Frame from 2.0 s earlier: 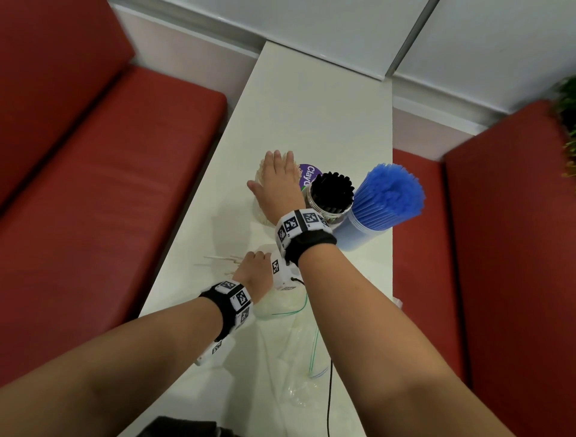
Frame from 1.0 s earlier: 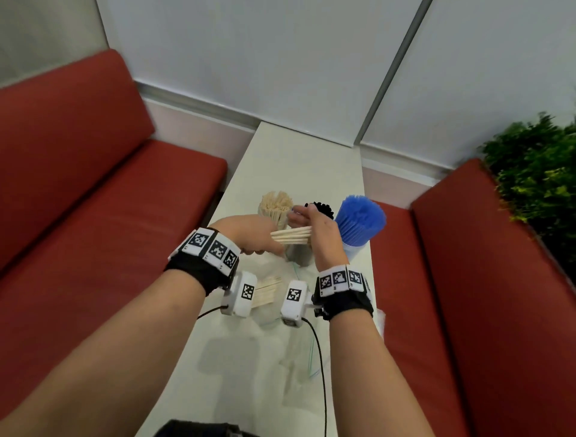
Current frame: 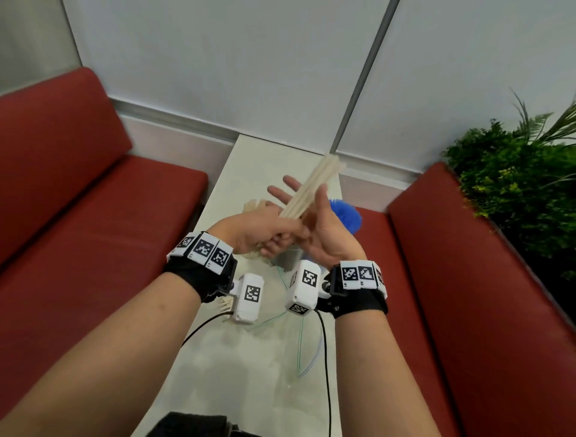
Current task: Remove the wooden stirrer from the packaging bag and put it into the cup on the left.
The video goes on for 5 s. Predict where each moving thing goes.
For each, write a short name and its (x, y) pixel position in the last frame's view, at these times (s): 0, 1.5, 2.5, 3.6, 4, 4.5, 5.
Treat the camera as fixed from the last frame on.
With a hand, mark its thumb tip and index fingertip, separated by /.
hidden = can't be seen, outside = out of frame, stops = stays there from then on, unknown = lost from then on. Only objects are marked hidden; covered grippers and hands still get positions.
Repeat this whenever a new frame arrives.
bunch of wooden stirrers: (306, 192) (273, 195) hidden hidden hidden hidden hidden
bunch of wooden stirrers: hidden hidden hidden (278, 223) (281, 204) (300, 228) (275, 232)
left hand: (307, 233)/(285, 233) (255, 282)/(263, 283) (254, 282)/(254, 286) (275, 243)/(262, 247) (315, 205)/(281, 221) (305, 263)/(277, 257) (265, 243)/(260, 258)
right hand: (319, 183)/(282, 185) (267, 192)/(270, 195) (236, 224)/(254, 203) (303, 200)/(287, 201) (278, 217)/(257, 230) (289, 206)/(285, 224) (269, 222)/(268, 232)

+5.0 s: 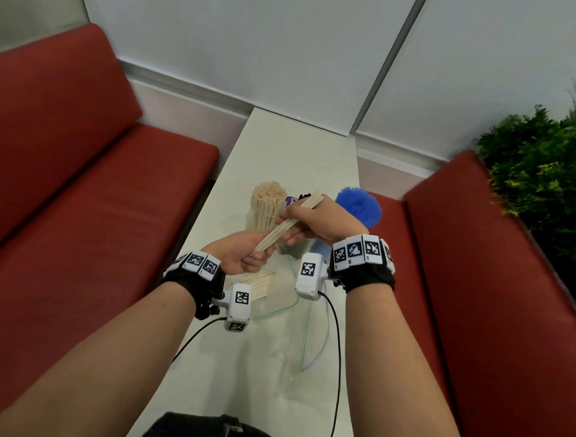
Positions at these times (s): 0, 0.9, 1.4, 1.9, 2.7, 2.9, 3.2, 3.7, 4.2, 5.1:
bunch of wooden stirrers: (288, 223) (284, 191) hidden hidden hidden hidden hidden hidden hidden hidden
bunch of wooden stirrers: hidden hidden hidden hidden (309, 217) (319, 214) (322, 196) (305, 206) (284, 211) (281, 189)
left hand: (276, 234)/(270, 251) (262, 291)/(260, 271) (248, 282)/(249, 284) (248, 275)/(247, 272) (298, 223)/(275, 238) (299, 206)/(298, 234) (308, 207)/(322, 221) (286, 218)/(289, 236) (258, 230)/(266, 236) (258, 274)/(259, 267)
right hand: (282, 213)/(280, 223) (282, 188)/(283, 195) (258, 190)/(268, 170) (275, 210)/(277, 192) (330, 185)/(309, 186) (350, 162)/(342, 186) (315, 151)/(330, 181) (285, 194)/(295, 210) (279, 207)/(279, 209) (277, 189)/(282, 191)

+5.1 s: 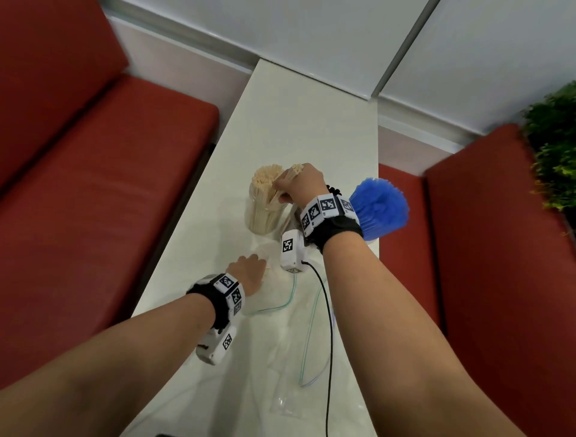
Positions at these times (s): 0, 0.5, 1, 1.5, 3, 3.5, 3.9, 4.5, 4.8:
bunch of wooden stirrers: hidden hidden hidden (288, 230) (281, 218) (290, 171) (285, 175) hidden hidden
left hand: (256, 277)/(258, 266) (243, 277)/(244, 277) (232, 260)/(233, 262) (260, 249)/(253, 257) (261, 226)/(263, 231) (256, 259)/(264, 250) (252, 272)/(258, 258) (239, 274)/(240, 269) (213, 252)/(208, 245)
right hand: (281, 182)/(288, 184) (271, 183)/(270, 173) (295, 225)/(311, 203) (289, 219)/(270, 227) (273, 214)/(273, 217) (286, 168)/(286, 170) (282, 173)/(281, 175) (262, 183)/(268, 158) (266, 206)/(256, 200)

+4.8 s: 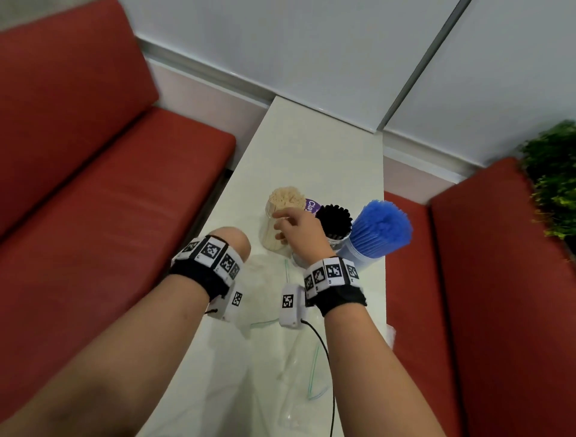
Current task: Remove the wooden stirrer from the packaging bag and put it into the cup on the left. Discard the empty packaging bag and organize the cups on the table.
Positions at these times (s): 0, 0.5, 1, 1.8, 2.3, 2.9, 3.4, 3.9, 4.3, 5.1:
bunch of wooden stirrers: hidden (297, 223) (320, 200) (305, 179) hidden hidden hidden hidden hidden hidden
clear zip packaging bag: (263, 290) (263, 290) (263, 290) (266, 296) (270, 304) (266, 272) (313, 279) (322, 305) (355, 289) (337, 264)
left hand: (233, 261)/(228, 255) (301, 237)/(292, 249) (296, 216)/(304, 234) (259, 282)/(261, 283) (262, 292)/(256, 281) (259, 272)/(266, 275) (292, 253)/(283, 218) (305, 228)/(290, 234) (300, 212)/(326, 236) (271, 199)/(282, 199)
right hand: (283, 221)/(274, 215) (305, 201)/(289, 215) (310, 185)/(311, 200) (297, 181)/(299, 185) (278, 191)/(295, 178) (312, 254)/(305, 266) (353, 265)/(341, 270) (386, 288)/(372, 293) (425, 290)/(407, 296) (400, 279)/(376, 285)

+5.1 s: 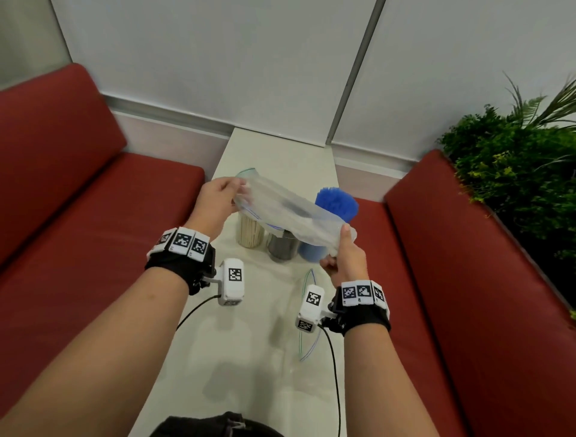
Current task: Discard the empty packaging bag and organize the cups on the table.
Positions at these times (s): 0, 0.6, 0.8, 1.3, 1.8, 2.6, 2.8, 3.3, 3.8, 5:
clear zip packaging bag: (290, 212) (269, 204) (285, 201) (299, 217) (314, 233) (308, 250) (303, 262) (318, 244) (294, 275) (314, 311)
clear zip bag: (313, 329) (313, 329) (313, 329) (313, 329) (313, 329) (313, 329) (313, 329) (313, 329) (313, 329) (338, 312)
left hand: (238, 183)/(247, 183) (238, 140)/(231, 179) (285, 146)/(279, 178) (305, 151)/(291, 134) (311, 209)/(304, 202) (313, 192)/(311, 198) (270, 142)/(258, 161) (280, 225)/(290, 212) (301, 243)/(303, 247) (308, 315)/(309, 293)
right hand: (343, 228)/(329, 238) (358, 245)/(352, 264) (273, 243)/(293, 220) (313, 235)/(309, 250) (324, 232)/(305, 237) (314, 242)/(314, 239) (328, 240)/(323, 243) (339, 246)/(335, 237) (331, 282)/(347, 242) (318, 331)/(344, 321)

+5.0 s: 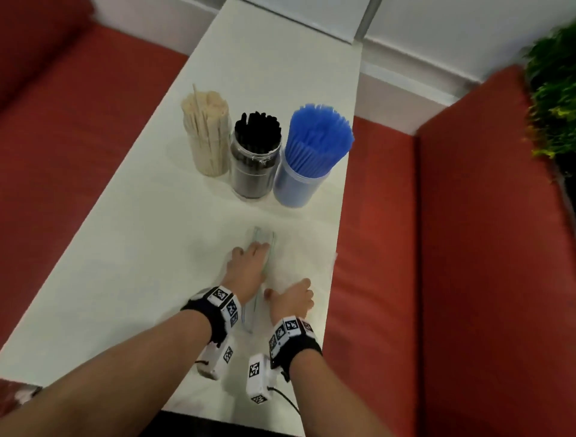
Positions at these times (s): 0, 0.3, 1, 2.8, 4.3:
clear zip packaging bag: (268, 268) (243, 255) (21, 204) (82, 293) hidden
clear zip bag: (295, 275) (255, 263) (49, 230) (104, 297) hidden
clear cup of wooden stirrers: (208, 133) (208, 133) (208, 133) hidden (189, 129)
left hand: (259, 272)/(267, 245) (242, 259)/(220, 237) (10, 193)/(30, 187) (88, 309)/(90, 293) (151, 158)/(171, 152)
right hand: (269, 291)/(305, 283) (242, 264)/(247, 263) (1, 216)/(3, 201) (84, 289)/(90, 278) (182, 175)/(186, 158)

